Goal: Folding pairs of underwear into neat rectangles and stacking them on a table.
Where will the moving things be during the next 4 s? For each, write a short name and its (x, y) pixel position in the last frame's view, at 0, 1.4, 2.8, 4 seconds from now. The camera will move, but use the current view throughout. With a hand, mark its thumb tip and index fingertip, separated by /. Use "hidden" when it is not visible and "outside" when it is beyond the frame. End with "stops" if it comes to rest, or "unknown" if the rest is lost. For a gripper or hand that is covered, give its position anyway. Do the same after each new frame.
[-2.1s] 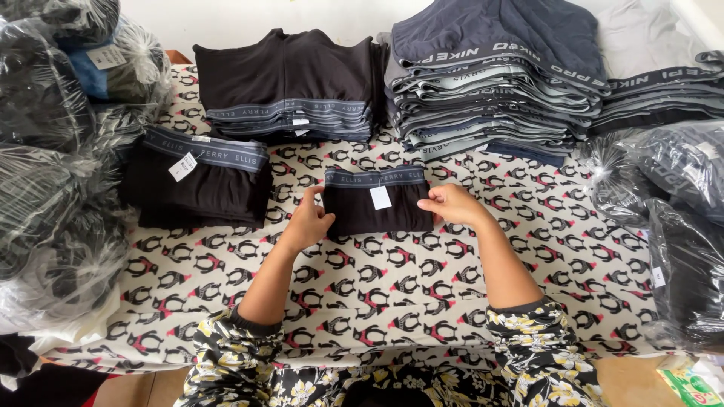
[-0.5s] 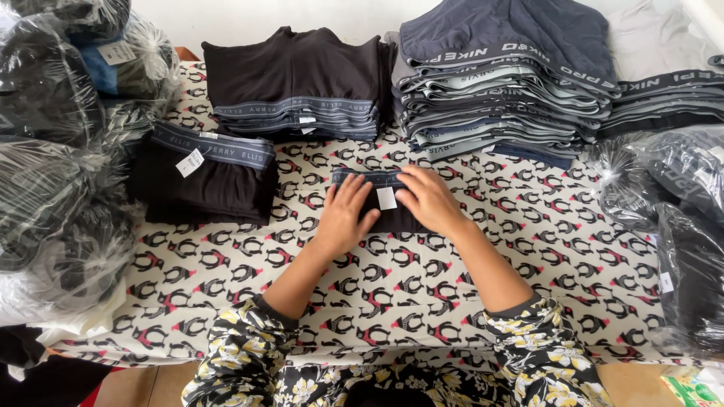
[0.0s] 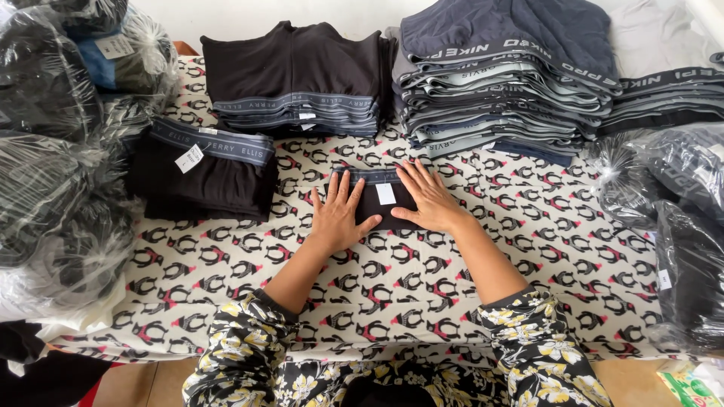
left hand: (383, 218)/(362, 181) (367, 206)/(360, 181) (373, 213)/(361, 182) (349, 171)/(349, 168)
right hand: (388, 213)/(396, 171) (389, 204)/(385, 195) (424, 180)/(429, 169) (387, 202)/(394, 175)

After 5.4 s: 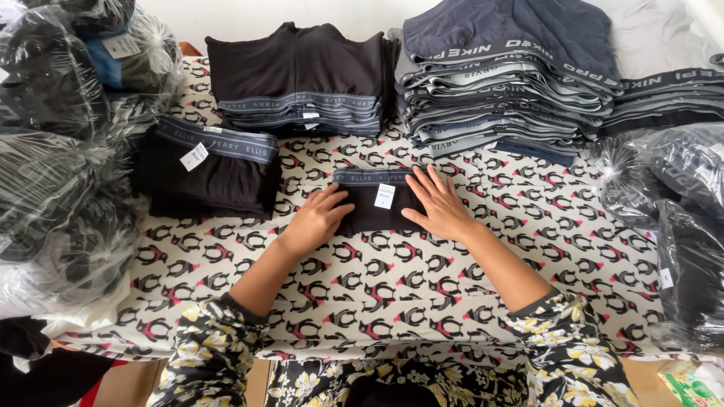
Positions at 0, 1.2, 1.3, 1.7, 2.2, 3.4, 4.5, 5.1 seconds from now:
black boxer briefs with grey-blue waistband and white tag: (382, 201) (383, 195) (384, 196) (382, 200) (267, 94) (204, 169) (201, 159) (201, 159)
black boxer briefs with grey-blue waistband: (297, 64) (297, 64) (297, 64) (297, 64) (297, 64) (297, 64) (301, 68) (308, 88)
left hand: (342, 216)/(353, 207) (340, 206)/(342, 202) (341, 206)/(342, 203) (323, 194)/(331, 199) (180, 74)/(208, 77) (230, 142)/(198, 135) (344, 204)/(336, 187) (337, 186)/(314, 158)
right hand: (403, 212)/(407, 179) (412, 237)/(415, 198) (422, 226)/(413, 198) (428, 218)/(428, 209) (331, 120)/(329, 94) (258, 184)/(252, 156) (372, 110)/(369, 112) (383, 135)/(381, 134)

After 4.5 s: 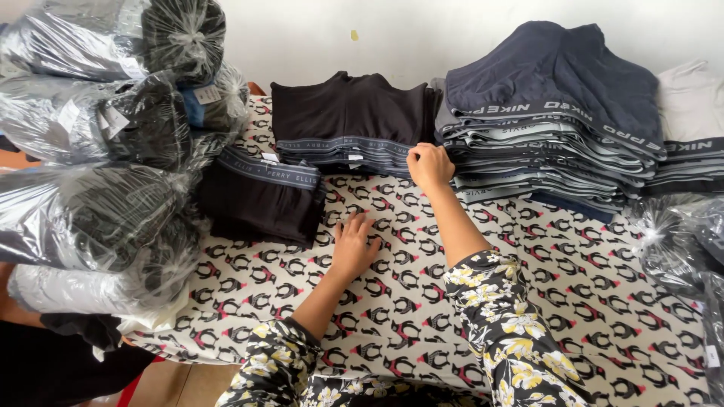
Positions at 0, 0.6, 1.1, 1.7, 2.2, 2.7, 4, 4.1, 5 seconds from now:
black boxer briefs with grey-blue waistband: (351, 113) (357, 135) (390, 166) (404, 216) (411, 254) (415, 256) stops
left hand: (379, 239)/(372, 221) (373, 222)/(356, 195) (362, 209)/(361, 193) (360, 254)/(354, 258) (351, 303)/(352, 300) (427, 328)/(432, 306) (434, 325)/(447, 309) (434, 327)/(448, 308) (365, 208)/(358, 204)
right hand: (412, 154)/(408, 154) (421, 181)/(419, 179) (480, 223)/(476, 222) (508, 263)/(503, 266) (500, 320)/(498, 325) (474, 232)/(494, 235) (424, 246)/(432, 221) (428, 236)/(439, 212) (413, 269)/(425, 235)

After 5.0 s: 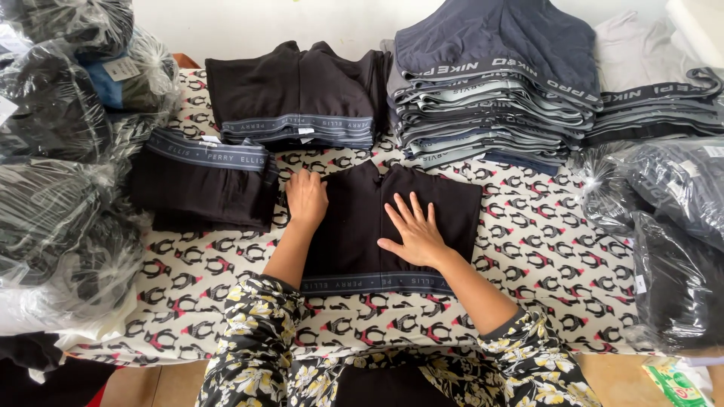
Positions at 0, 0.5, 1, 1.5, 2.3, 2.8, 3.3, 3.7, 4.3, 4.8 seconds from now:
black boxer briefs with grey-blue waistband: (382, 230) (380, 231) (381, 230) (381, 230) (381, 230) (381, 230) (380, 230) (381, 230) (369, 230) (364, 231)
left hand: (325, 185)/(316, 182) (331, 192)/(327, 179) (392, 270)/(389, 239) (391, 268)/(389, 239) (390, 268)/(407, 255) (430, 285)/(441, 273) (431, 283)/(443, 275) (430, 284)/(445, 274) (424, 288)/(435, 276) (419, 280)/(428, 277)
right hand: (378, 243)/(387, 207) (377, 242)/(386, 208) (401, 253)/(394, 227) (416, 265)/(416, 233) (436, 250)/(445, 223) (433, 207)/(435, 190) (448, 192)/(448, 184) (460, 185)/(473, 184) (405, 174)/(408, 167) (401, 178)/(397, 173)

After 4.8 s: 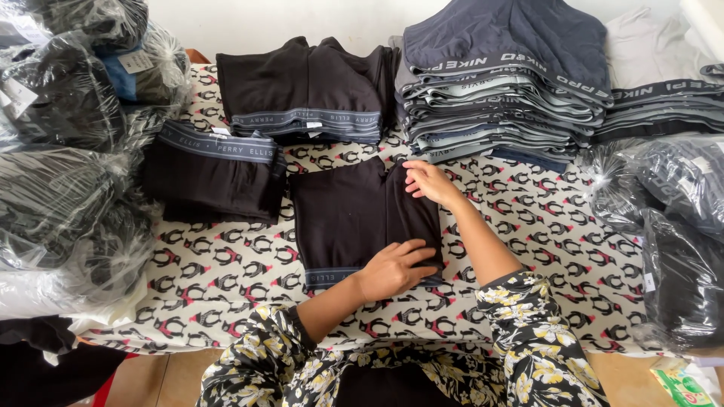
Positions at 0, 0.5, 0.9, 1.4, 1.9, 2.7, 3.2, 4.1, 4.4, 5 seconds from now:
black boxer briefs with grey-blue waistband: (370, 224) (368, 224) (366, 224) (364, 224) (365, 223) (365, 223) (365, 223) (365, 223) (375, 223) (390, 224)
left hand: (424, 273)/(434, 270) (416, 282)/(417, 276) (409, 281)/(416, 273) (409, 283)/(423, 275) (410, 284)/(424, 272) (397, 286)/(407, 273) (380, 254)/(380, 250) (310, 216)/(308, 201) (339, 199)/(341, 186) (386, 210)/(385, 192)
right hand: (408, 172)/(404, 167) (401, 175)/(403, 167) (395, 175)/(397, 165) (390, 198)/(389, 179) (384, 201)/(388, 178) (383, 226)/(389, 200) (378, 258)/(388, 221) (380, 262)/(379, 230) (380, 262)/(379, 230) (387, 262)/(388, 233)

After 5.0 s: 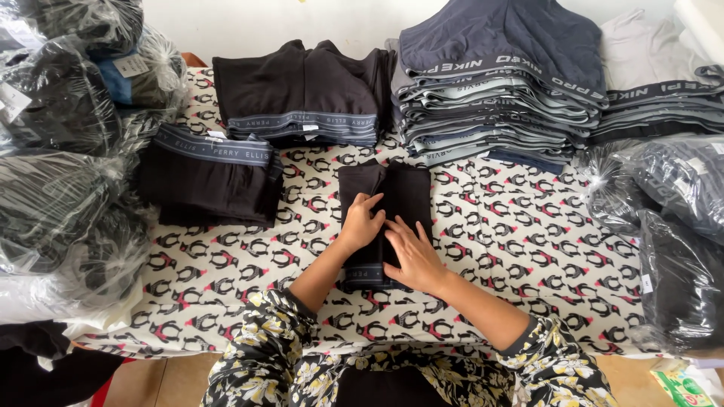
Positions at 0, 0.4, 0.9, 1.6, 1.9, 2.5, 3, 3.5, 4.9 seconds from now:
left hand: (382, 212)/(381, 195) (381, 215)/(376, 192) (379, 207)/(385, 185) (393, 217)/(386, 189) (389, 252)/(382, 225) (394, 274)/(385, 231) (395, 278)/(387, 234) (394, 280)/(390, 234) (394, 295)/(402, 251)
right hand: (383, 265)/(384, 235) (385, 265)/(378, 270) (388, 272)/(383, 273) (386, 286)/(385, 277) (396, 242)/(388, 234) (389, 264)/(391, 228) (399, 203)/(394, 187) (386, 172)/(389, 166) (356, 200)/(358, 175)

